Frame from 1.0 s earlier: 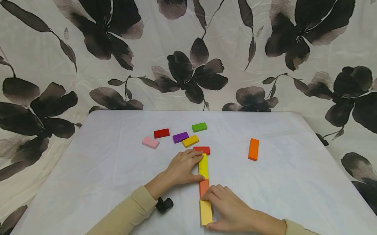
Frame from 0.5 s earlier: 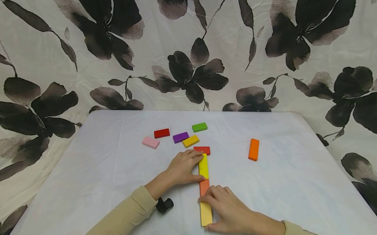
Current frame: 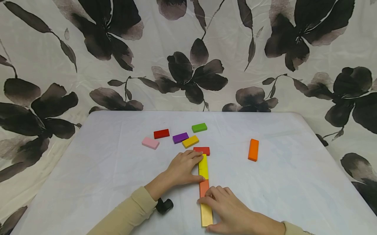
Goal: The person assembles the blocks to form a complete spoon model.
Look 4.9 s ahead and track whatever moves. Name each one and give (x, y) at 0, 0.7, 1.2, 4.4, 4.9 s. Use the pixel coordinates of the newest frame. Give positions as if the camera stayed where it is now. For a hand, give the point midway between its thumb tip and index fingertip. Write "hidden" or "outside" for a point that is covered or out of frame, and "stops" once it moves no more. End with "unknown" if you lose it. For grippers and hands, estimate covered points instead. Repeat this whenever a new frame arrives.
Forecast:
long orange block: (253, 150) (253, 150) (253, 150) hidden (246, 142)
right hand: (193, 214) (196, 212) (200, 199) unknown

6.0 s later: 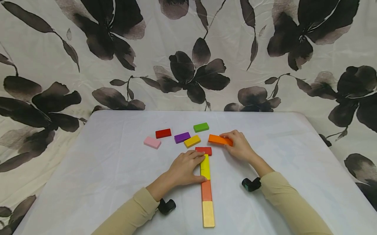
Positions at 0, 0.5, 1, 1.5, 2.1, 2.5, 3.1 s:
long orange block: (220, 140) (213, 142) (209, 142) (204, 143) stops
right hand: (214, 141) (207, 141) (203, 141) (198, 142) (197, 142) (197, 143) (201, 142)

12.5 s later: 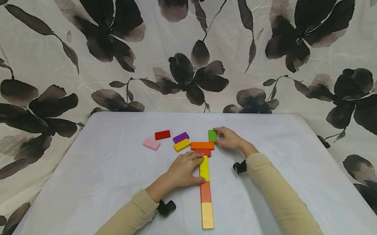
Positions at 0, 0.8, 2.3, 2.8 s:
left hand: (197, 168) (183, 147) (172, 147) (176, 140)

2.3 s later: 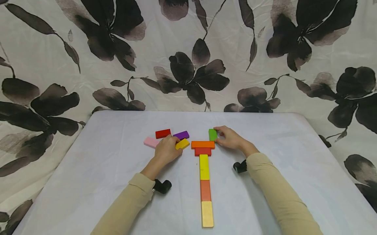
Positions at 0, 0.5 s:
left hand: (172, 146) (177, 139)

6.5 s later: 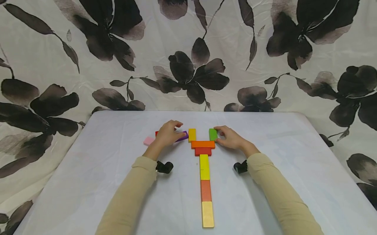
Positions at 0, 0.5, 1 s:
left hand: (177, 129) (174, 134) (171, 136)

